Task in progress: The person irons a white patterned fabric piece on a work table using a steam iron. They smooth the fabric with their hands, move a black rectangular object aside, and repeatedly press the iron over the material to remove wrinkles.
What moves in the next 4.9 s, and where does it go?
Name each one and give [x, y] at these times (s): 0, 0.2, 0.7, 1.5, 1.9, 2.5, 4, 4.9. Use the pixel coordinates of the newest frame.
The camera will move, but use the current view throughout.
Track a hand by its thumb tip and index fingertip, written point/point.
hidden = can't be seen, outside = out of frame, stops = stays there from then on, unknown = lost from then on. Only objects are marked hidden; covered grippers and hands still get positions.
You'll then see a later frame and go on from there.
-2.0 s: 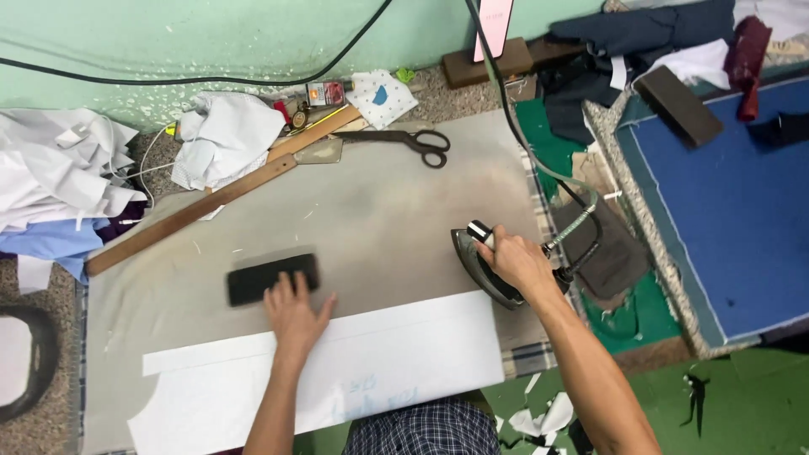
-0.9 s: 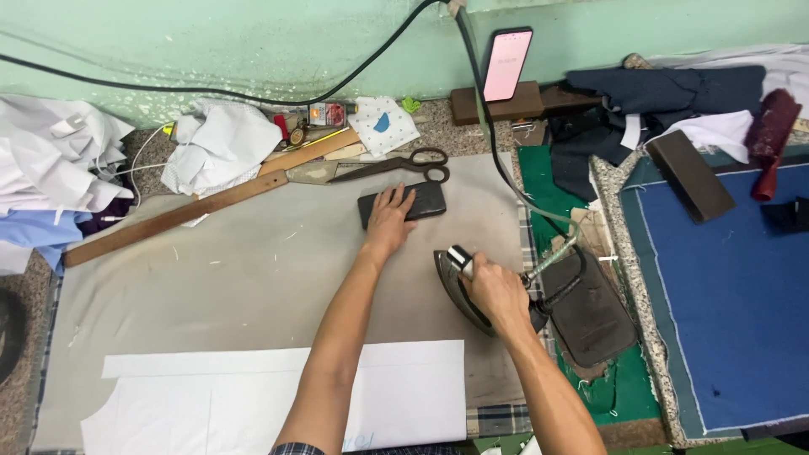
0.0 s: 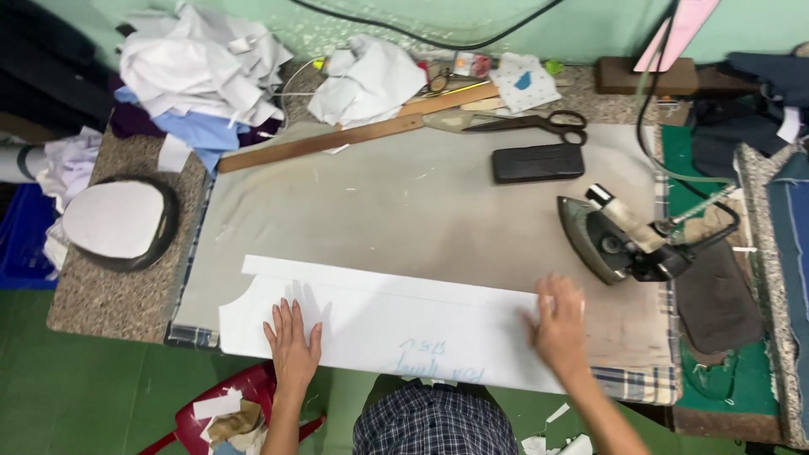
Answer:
steam iron: [612, 240] [612, 240] [612, 240] [612, 240] [612, 240] [599, 240] [290, 305] [534, 316]
white fabric piece with blue writing: [398, 326] [400, 324] [394, 323] [371, 319] [372, 321] [360, 320] stops
left hand: [319, 327]/[295, 303] [299, 332]/[274, 310] [298, 329]/[272, 308] [262, 317]/[235, 303] [360, 316]/[333, 290] [449, 336]/[423, 306] [239, 302]/[218, 281] [363, 297]/[348, 267]
right hand: [531, 313]/[543, 282] [482, 358]/[500, 324] [493, 362]/[515, 330] [472, 370]/[487, 336] [517, 340]/[531, 310] [585, 218]/[606, 202] [255, 302]/[283, 286] [527, 311]/[546, 302]

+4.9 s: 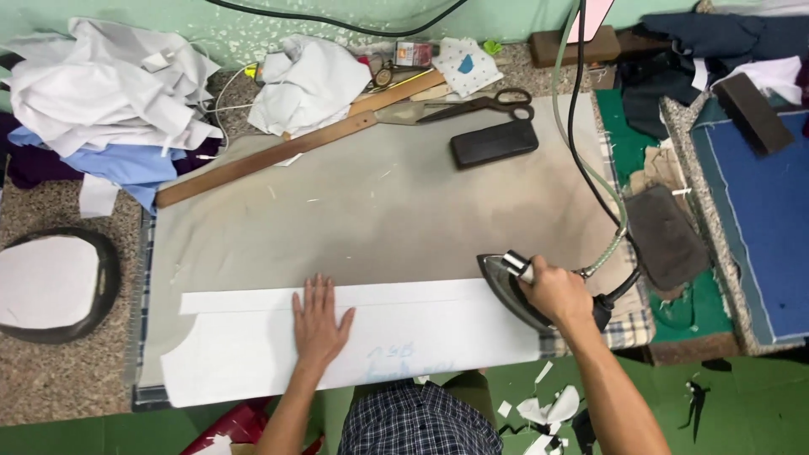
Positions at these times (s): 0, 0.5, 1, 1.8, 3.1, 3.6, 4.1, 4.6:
steam iron: [525, 289] [561, 233] [567, 238] [584, 264] [546, 193] [544, 217] [543, 220] [546, 201]
black rectangular block: [494, 143] [494, 143] [494, 143] [494, 143] [494, 143] [494, 143] [469, 155] [407, 175]
left hand: [354, 309]/[331, 281] [583, 370]/[581, 368] unknown
right hand: [520, 287]/[535, 274] [558, 221]/[568, 211] [562, 223]/[569, 212] [582, 252]/[589, 241] [550, 174]/[548, 164] [547, 201]/[555, 194] [555, 204]/[561, 199] [556, 184]/[560, 178]

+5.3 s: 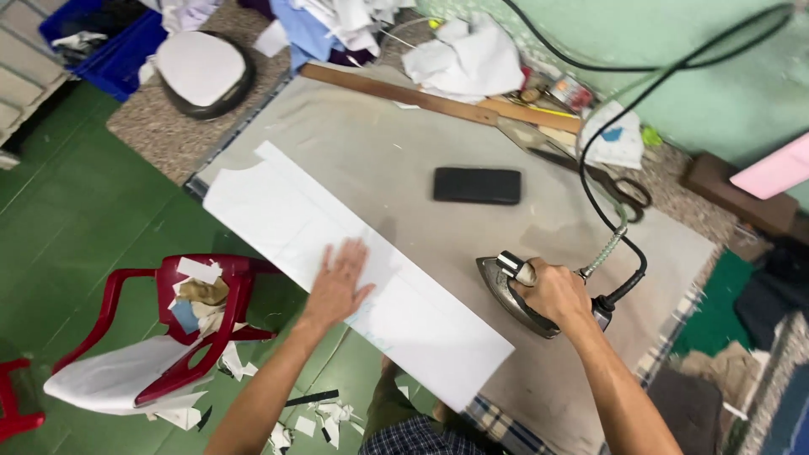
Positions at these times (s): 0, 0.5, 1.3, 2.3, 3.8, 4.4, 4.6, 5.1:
steam iron: [525, 293] [495, 259] [489, 255] [342, 226] [543, 352] [550, 327] [545, 299] [547, 296]
black rectangular block: [477, 186] [477, 186] [337, 227] [218, 231] [448, 316] [511, 232] [514, 221] [514, 221]
left hand: [378, 285]/[369, 248] [418, 228]/[414, 195] [331, 251]/[331, 228] [225, 254]/[213, 225] [439, 332]/[469, 310] [508, 274]/[512, 240] [437, 266]/[427, 234] [334, 288]/[341, 250]
right hand: [520, 290]/[530, 271] [479, 252]/[501, 241] [486, 257]/[504, 229] [312, 213]/[336, 199] [547, 322]/[567, 343] [540, 305]/[565, 306] [532, 276]/[558, 274] [558, 324]/[572, 282]

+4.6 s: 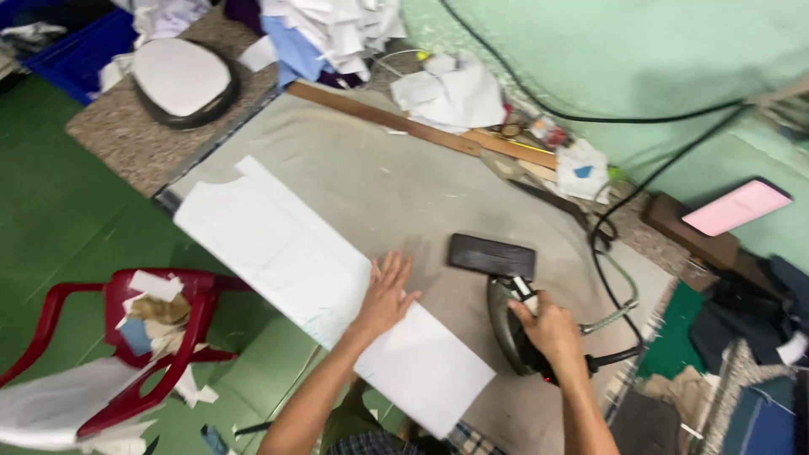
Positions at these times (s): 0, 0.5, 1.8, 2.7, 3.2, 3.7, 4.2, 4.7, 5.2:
steam iron: [523, 326] [525, 322] [547, 304] [542, 302] [546, 356] [553, 417] [549, 424] [543, 419] [535, 409]
white fabric piece with blue writing: [329, 293] [329, 293] [306, 295] stops
left hand: [421, 292]/[411, 259] [316, 314]/[326, 275] [487, 437]/[482, 417] [478, 398]/[479, 363] [481, 408]/[485, 372] [489, 419]/[489, 373] [491, 416]/[490, 371] [490, 415]/[489, 371] [453, 373]/[449, 336]
right hand: [513, 304]/[537, 302] [537, 351]/[550, 310] [490, 375]/[493, 369] [543, 298]/[551, 278] [539, 346]/[555, 329] [541, 423]/[563, 407] [540, 434]/[560, 407] [529, 428]/[550, 402] [521, 418]/[541, 393]

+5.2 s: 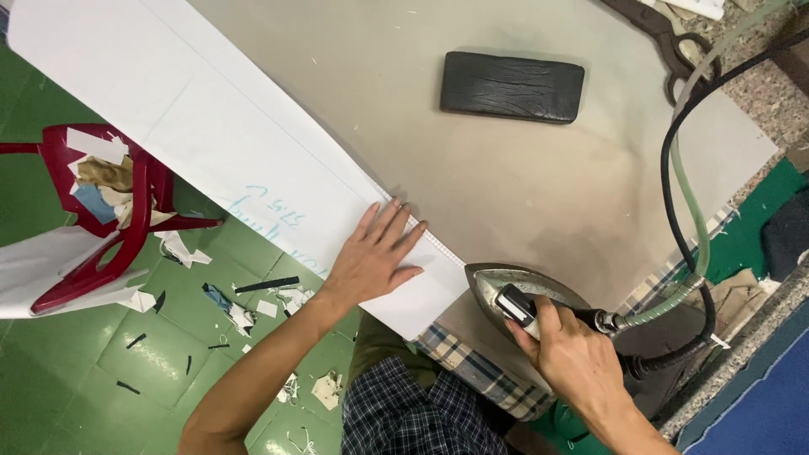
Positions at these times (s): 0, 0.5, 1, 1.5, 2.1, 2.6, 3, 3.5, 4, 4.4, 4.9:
steam iron: [531, 313] [524, 304] [492, 270] [491, 272] [498, 272] [493, 266] [456, 238] [444, 232] [457, 238] [460, 237] [412, 199]
white fabric piece with blue writing: [243, 154] [239, 151] [221, 149] [219, 161] [220, 159] [214, 155] [209, 154] [212, 153] [218, 150] [214, 147] [204, 140]
left hand: [427, 272]/[427, 224] [421, 267]/[423, 220] [415, 261]/[414, 212] [372, 225]/[374, 177] [370, 219]/[373, 177] [369, 212]/[371, 172] [367, 212]/[368, 171] [336, 187]/[331, 142] [300, 162]/[301, 120] [297, 155]/[299, 115] [294, 152]/[295, 112]
right hand: [510, 330]/[543, 301] [504, 319]/[535, 292] [466, 282]/[500, 257] [471, 304]/[489, 266] [531, 330]/[528, 292] [464, 279]/[492, 243] [423, 247]/[456, 215] [419, 263]/[442, 219] [482, 289]/[467, 253] [430, 248]/[452, 204] [378, 198]/[408, 174]

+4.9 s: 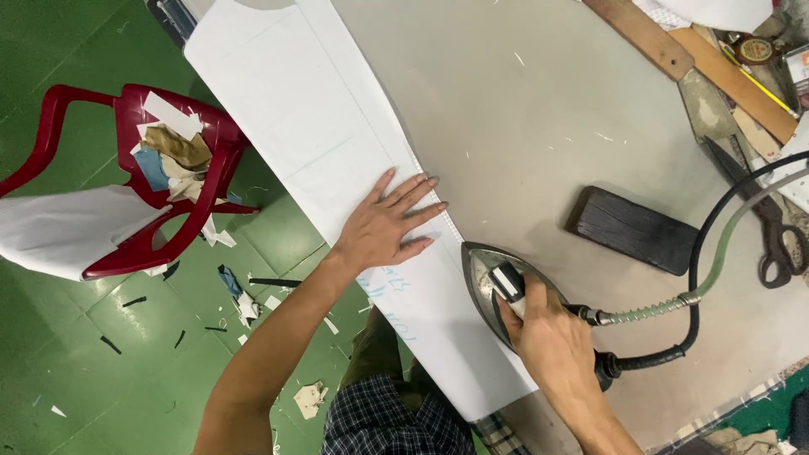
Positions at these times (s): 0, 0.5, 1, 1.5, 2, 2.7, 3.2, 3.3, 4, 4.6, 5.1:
steam iron: [518, 301] [509, 290] [509, 290] [509, 290] [509, 290] [509, 290] [506, 285] [504, 283] [502, 280] [502, 283] [479, 236]
black rectangular block: [635, 230] [635, 230] [633, 256] [610, 386] [566, 403] [532, 381] stops
white fabric piece with blue writing: [356, 205] [368, 213] [373, 219] [373, 219] [373, 219] [373, 219] [373, 219] [373, 219] [361, 212] [364, 205] [355, 191]
left hand: [435, 237]/[447, 203] [435, 238]/[434, 185] [433, 242]/[437, 190] [437, 244]/[438, 191] [436, 243]/[437, 190] [428, 231]/[435, 185] [368, 135]/[359, 88] [337, 84]/[317, 40] [401, 191]/[420, 151] [397, 173]/[412, 137] [395, 170]/[408, 136]
right hand: [502, 302]/[533, 288] [627, 334]/[645, 321] [616, 309]/[655, 291] [583, 404]/[625, 378] [512, 443]/[536, 425] [489, 364]/[508, 351] [487, 284]/[512, 252] [488, 283]/[516, 247] [489, 286]/[514, 248] [482, 285]/[516, 254] [453, 230]/[489, 209]

